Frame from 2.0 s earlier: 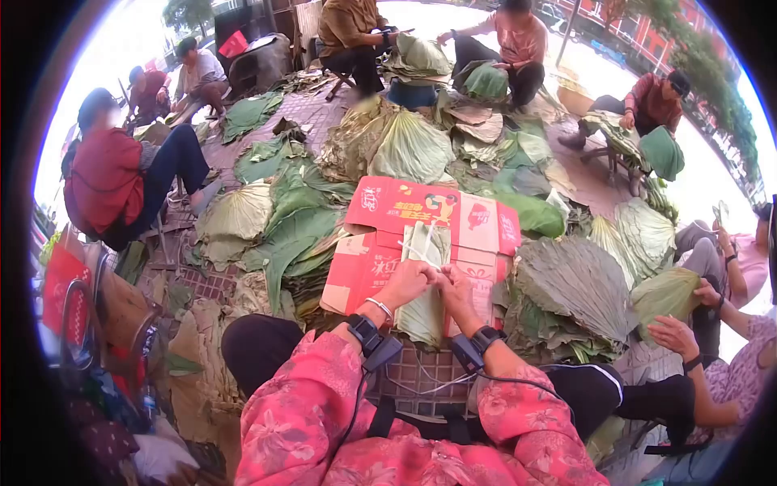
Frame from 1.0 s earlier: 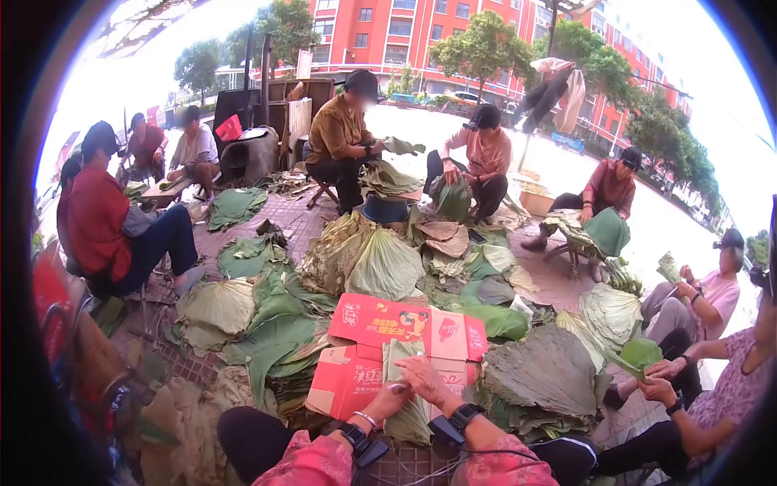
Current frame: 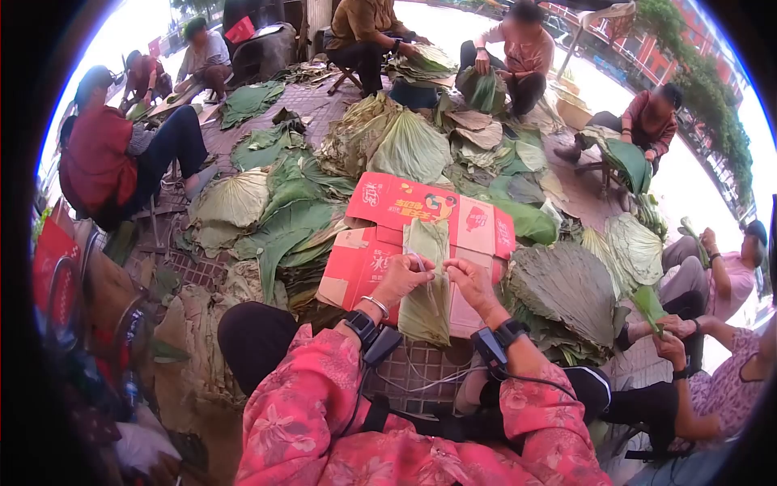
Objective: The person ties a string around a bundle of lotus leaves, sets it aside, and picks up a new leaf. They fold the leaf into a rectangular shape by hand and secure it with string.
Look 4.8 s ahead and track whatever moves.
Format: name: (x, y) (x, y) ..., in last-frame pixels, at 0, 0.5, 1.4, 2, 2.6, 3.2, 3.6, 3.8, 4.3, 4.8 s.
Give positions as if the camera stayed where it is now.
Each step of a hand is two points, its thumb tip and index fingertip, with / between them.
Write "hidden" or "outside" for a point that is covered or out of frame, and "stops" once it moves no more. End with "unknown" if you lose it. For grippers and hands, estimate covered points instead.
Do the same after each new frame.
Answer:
white string: (435, 266) (427, 273) (433, 282) (442, 283) (447, 274) (437, 279) (437, 284) (436, 278) (439, 282) (436, 287)
left hand: (432, 276)/(431, 271) (430, 275)/(428, 270) (424, 284)/(417, 281) (439, 285)/(437, 284) (442, 283)/(439, 284) (440, 284)/(437, 281) stops
right hand: (448, 270)/(444, 265) (437, 277)/(430, 275) (447, 281)/(451, 283) (445, 281)/(449, 285) (451, 262)/(446, 254) (446, 287)/(445, 288) (443, 294)/(443, 291) (445, 287)/(445, 283) (440, 286)/(442, 284) (442, 284)/(438, 282)

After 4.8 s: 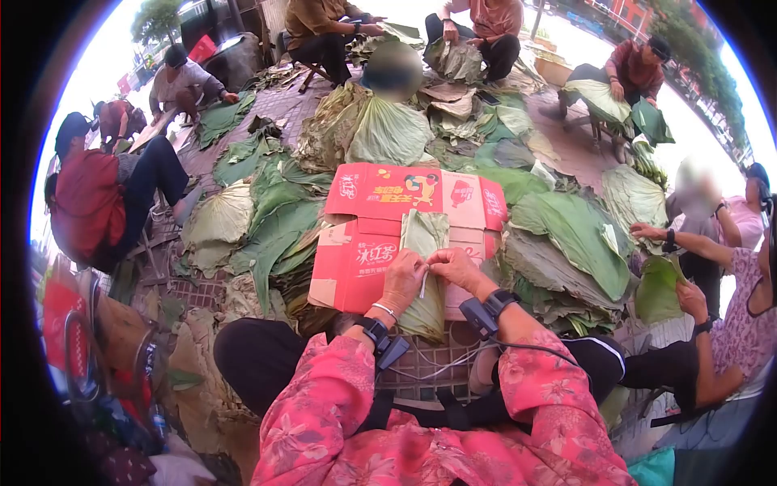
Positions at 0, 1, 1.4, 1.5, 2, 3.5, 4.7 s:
rolled lotus leaf bundle: (424, 275) (426, 275) (438, 275) (448, 275) (673, 312) hidden hidden
white string: (425, 272) (425, 276) (435, 282) (445, 278) (668, 315) hidden hidden
large green lotus leaf: (573, 237) (573, 237) (573, 237) (573, 237) (573, 237) (573, 237) (437, 232)
left hand: (424, 267)/(420, 264) (410, 279)/(401, 265) (421, 280)/(412, 263) (432, 280)/(426, 261) (427, 275)/(422, 256) (428, 296)/(427, 280) (374, 243)/(365, 243)
right hand: (432, 268)/(428, 266) (442, 277)/(452, 270) (443, 288)/(463, 268) (454, 282)/(478, 265) (681, 324)/(693, 306) (607, 304)/(614, 290) (411, 306)/(410, 304)

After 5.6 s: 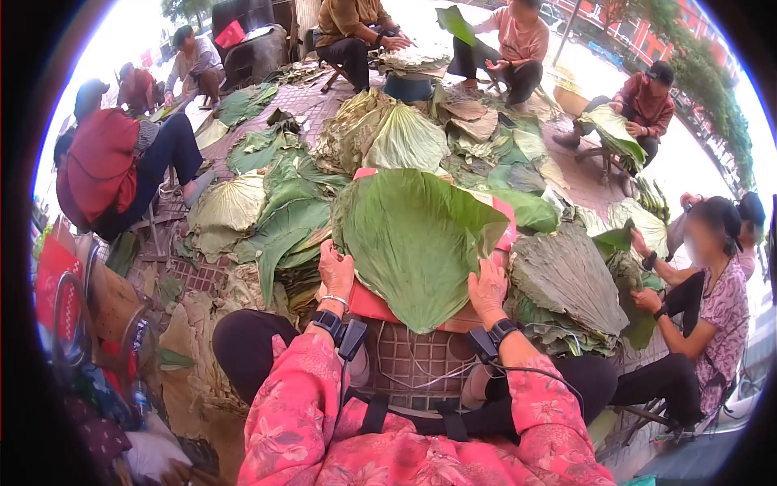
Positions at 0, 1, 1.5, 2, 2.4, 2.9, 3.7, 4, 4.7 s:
large green lotus leaf: (415, 243) (425, 245) (428, 245) (417, 237) (418, 243) (387, 189) stops
dried brown lotus leaf: (568, 277) (568, 277) (576, 279) (606, 209) (513, 149) (427, 234) (425, 253) (440, 248) (438, 251)
left hand: (345, 256)/(331, 240) (439, 315)/(441, 282) (439, 315)/(440, 282) (439, 316)/(439, 283) (440, 315)/(439, 282) (395, 272)/(395, 256) (325, 237)/(297, 234) (429, 286)/(416, 250) (418, 296)/(409, 261)
right hand: (473, 275)/(482, 258) (607, 311)/(605, 286) (611, 336)/(609, 324) (657, 232)/(660, 228) (560, 196)/(561, 188) (423, 298)/(422, 287) (427, 320)/(438, 305) (440, 285)/(454, 258) (570, 324)/(569, 301)

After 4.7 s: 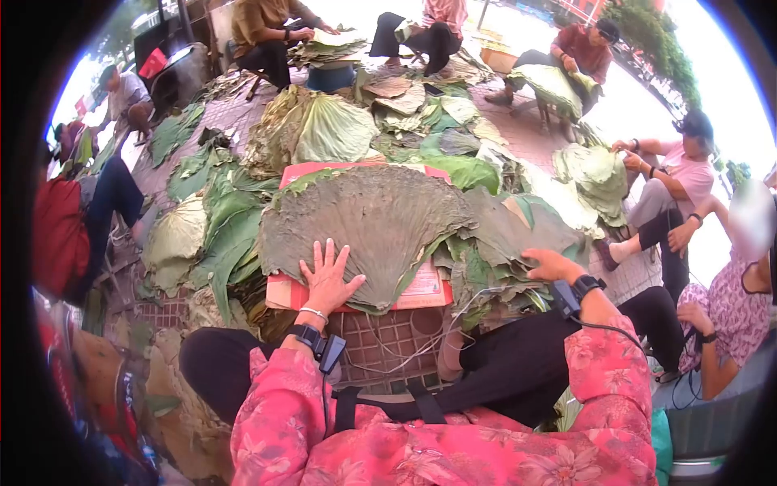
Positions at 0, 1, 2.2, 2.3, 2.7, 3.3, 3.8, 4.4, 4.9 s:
dried brown lotus leaf: (364, 231) (267, 239) (267, 239) (267, 239) hidden hidden hidden hidden hidden
torn gray-brown lotus leaf: (516, 231) (368, 225) (375, 215) (367, 224) (359, 235) (368, 230) (369, 229) (355, 261) (355, 261)
blue-green lotus leaf: hidden (525, 234) (525, 234) (525, 234) (525, 234) (525, 234) (534, 219) (360, 174) (350, 235)
left hand: (361, 281)/(345, 248) (326, 248)/(320, 238) (336, 221)/(315, 207) (317, 233)/(287, 213) (282, 246)/(255, 234) (378, 290)/(365, 258) (379, 289)/(366, 257) (330, 246)/(332, 246) (317, 249)/(306, 243)
right hand: (528, 276)/(522, 254) (366, 280)/(363, 272) (379, 286)/(373, 271) (376, 292)/(370, 275) (381, 298)/(371, 284) (529, 271)/(523, 245) (581, 232)/(582, 232) (386, 241)/(387, 233) (379, 306)/(384, 296)

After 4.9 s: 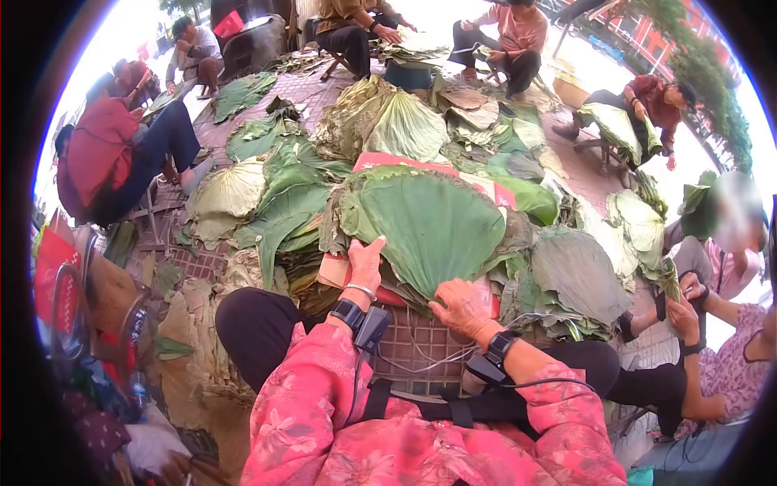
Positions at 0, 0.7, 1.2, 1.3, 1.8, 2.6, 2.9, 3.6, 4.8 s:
large green lotus leaf: hidden hidden hidden hidden hidden (437, 231) (431, 217) (428, 228) (412, 220)
blue-green lotus leaf: (425, 231) (423, 230) (427, 230) (426, 227) (429, 231) (385, 209) (377, 210) (378, 227) (424, 297)
left hand: (384, 238)/(373, 230) (440, 302)/(447, 265) (433, 300)/(442, 274) (429, 303)/(441, 279) (461, 243)/(459, 239) (418, 242)/(416, 226) (417, 240)/(414, 225) (356, 250)/(337, 258) (416, 257)/(412, 237)
right hand: (434, 305)/(441, 296) (451, 273)/(457, 249) (489, 258)/(483, 262) (498, 243)/(486, 242) (480, 256)/(482, 245) (468, 243)/(470, 222) (420, 247)/(424, 222) (413, 258)/(420, 230) (416, 258)/(426, 234)

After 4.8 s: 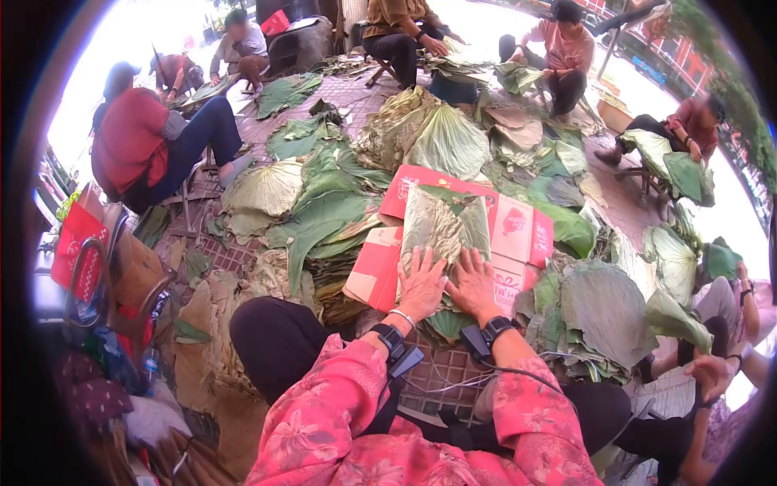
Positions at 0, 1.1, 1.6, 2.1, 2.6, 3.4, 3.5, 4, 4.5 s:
large green lotus leaf: (444, 243) (447, 236) (448, 247) (437, 248) (432, 253) (421, 243) (422, 244) (426, 249) (418, 256)
white string: hidden hidden hidden hidden hidden hidden hidden (422, 378) (468, 380)
left hand: (444, 281)/(443, 260) (441, 269)/(445, 248) (443, 272)/(446, 253) (440, 277)/(447, 261) (443, 241)/(441, 257) (425, 246)/(419, 232) (423, 248)/(407, 227) (423, 263)/(402, 255) (407, 253)/(400, 245)
right hand: (445, 282)/(457, 258) (446, 274)/(453, 251) (483, 273)/(489, 265) (460, 269)/(459, 250) (456, 294)/(468, 253) (404, 303)/(413, 273) (403, 305)/(411, 275) (420, 298)/(420, 279) (497, 380)/(494, 378)

